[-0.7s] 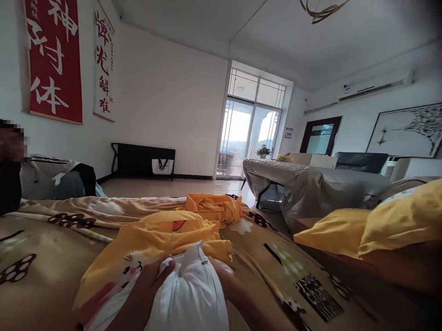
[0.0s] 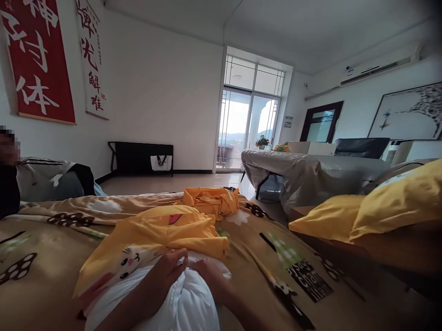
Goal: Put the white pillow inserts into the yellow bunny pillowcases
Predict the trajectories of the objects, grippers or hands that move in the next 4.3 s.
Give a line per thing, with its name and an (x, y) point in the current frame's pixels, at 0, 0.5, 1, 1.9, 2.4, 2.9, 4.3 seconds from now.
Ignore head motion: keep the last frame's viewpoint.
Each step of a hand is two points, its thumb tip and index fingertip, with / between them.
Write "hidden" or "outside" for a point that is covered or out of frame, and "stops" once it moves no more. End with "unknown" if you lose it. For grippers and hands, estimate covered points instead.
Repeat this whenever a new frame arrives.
white pillow insert: (178, 303) (181, 304) (174, 323) (161, 318) (164, 292) (161, 280) (183, 286)
yellow bunny pillowcase: (152, 244) (144, 248) (148, 244) hidden hidden (142, 227) (157, 228)
left hand: (187, 262)/(187, 261) (183, 234)/(185, 236) (176, 241)/(178, 250) unknown

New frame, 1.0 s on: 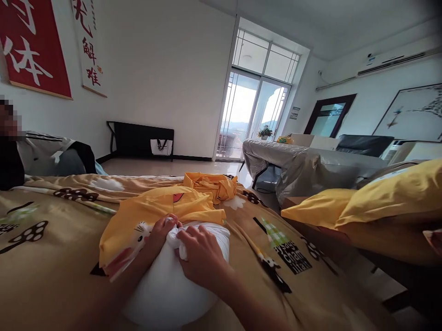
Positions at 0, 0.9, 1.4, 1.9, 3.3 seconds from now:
white pillow insert: (176, 280) (165, 277) (168, 257) (165, 249) (184, 254)
yellow bunny pillowcase: (152, 219) hidden hidden (146, 204) (159, 206)
right hand: (179, 255)/(175, 239) (180, 244)/(172, 237) (187, 225)/(166, 212) (174, 216)/(160, 214) (194, 223)/(178, 209)

